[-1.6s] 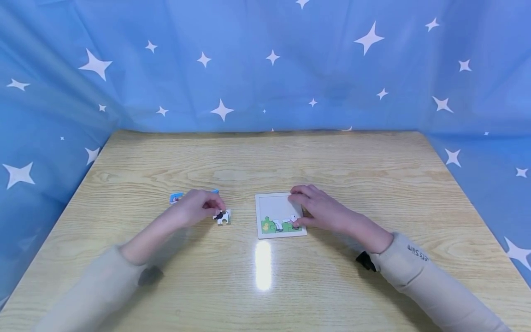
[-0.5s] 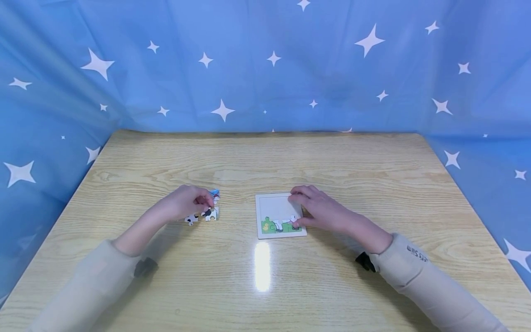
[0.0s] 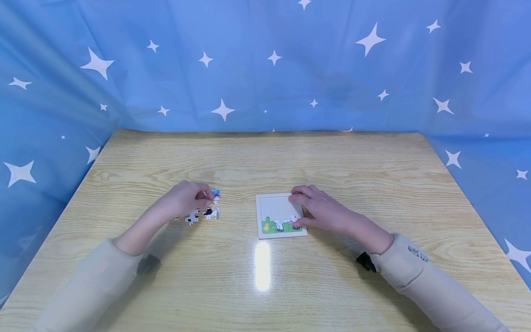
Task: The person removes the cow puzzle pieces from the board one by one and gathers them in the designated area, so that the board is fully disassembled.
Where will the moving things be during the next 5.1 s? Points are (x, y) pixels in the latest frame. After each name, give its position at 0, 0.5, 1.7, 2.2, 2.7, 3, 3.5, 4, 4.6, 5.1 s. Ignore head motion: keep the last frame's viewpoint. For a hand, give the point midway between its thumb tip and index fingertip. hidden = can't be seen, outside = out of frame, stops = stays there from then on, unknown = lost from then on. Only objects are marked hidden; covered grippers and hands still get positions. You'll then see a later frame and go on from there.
left hand: (217, 205) (227, 209) (254, 215) (263, 218) (271, 223) (274, 226) stops

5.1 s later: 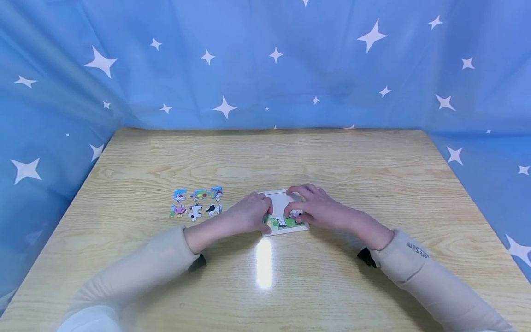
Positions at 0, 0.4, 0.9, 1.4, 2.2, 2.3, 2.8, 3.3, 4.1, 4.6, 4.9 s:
green puzzle piece with yellow figure: (272, 222) (272, 223) (271, 223) (264, 224) (245, 224) (241, 224) (226, 225) (215, 225) (192, 223) (179, 224) (176, 224)
left hand: (275, 226) (275, 225) (274, 225) (268, 222) (250, 221) (247, 221) (233, 222) (221, 222) (199, 218) (188, 218) (184, 218)

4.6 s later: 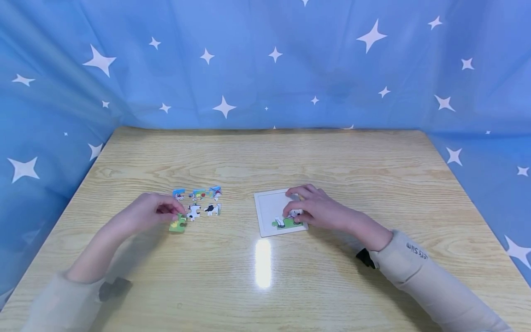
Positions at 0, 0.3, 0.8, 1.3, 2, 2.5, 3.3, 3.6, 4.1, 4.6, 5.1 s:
left hand: (187, 218) (183, 218) (175, 217) (171, 220) (184, 222) (209, 230) (240, 231) (250, 232) (264, 232) (274, 229) (278, 228)

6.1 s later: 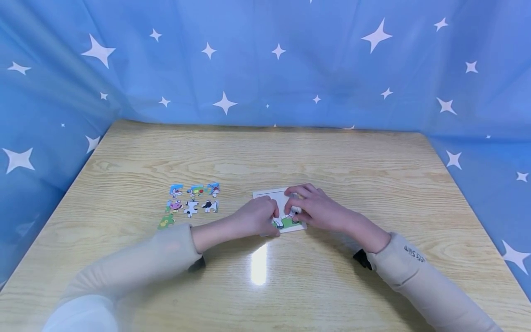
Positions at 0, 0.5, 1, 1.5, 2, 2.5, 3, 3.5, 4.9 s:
green puzzle piece with cow front legs: (282, 223) (281, 225) (278, 226) (278, 228) (277, 227) (264, 225) (247, 224) (230, 224) (198, 225)
left hand: (283, 229) (280, 229) (278, 227) (278, 231) (276, 230) (265, 228) (249, 228) (231, 228) (198, 229)

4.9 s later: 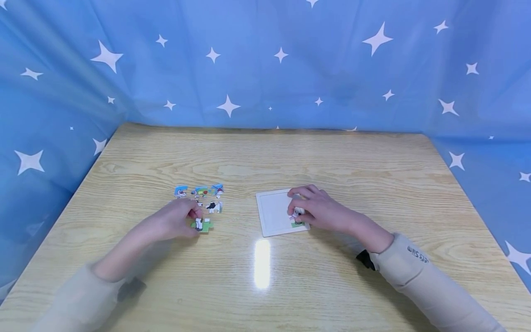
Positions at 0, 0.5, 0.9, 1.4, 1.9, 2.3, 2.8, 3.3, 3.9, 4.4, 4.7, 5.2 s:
green puzzle piece with cow front legs: (202, 225) (195, 226) (192, 227) stops
left hand: (202, 229) (194, 229) (192, 231) (192, 232) (199, 226) (221, 232) (251, 229) (266, 225) (278, 225) (287, 226) (289, 226) (293, 225)
right hand: (301, 218) (300, 218) (301, 218) (301, 218) (300, 218) (303, 214) (301, 209) stops

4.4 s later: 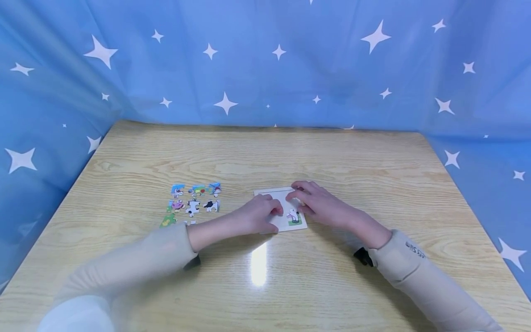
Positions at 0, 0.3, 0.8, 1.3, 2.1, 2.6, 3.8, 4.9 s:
green corner puzzle piece with cow hind legs: (295, 218) (295, 218) (295, 218) (295, 218) (295, 218) (295, 217) (281, 221) (250, 225)
left hand: (285, 224) (287, 224) (291, 223) (291, 224) (296, 227) (296, 225) (283, 220) (251, 222)

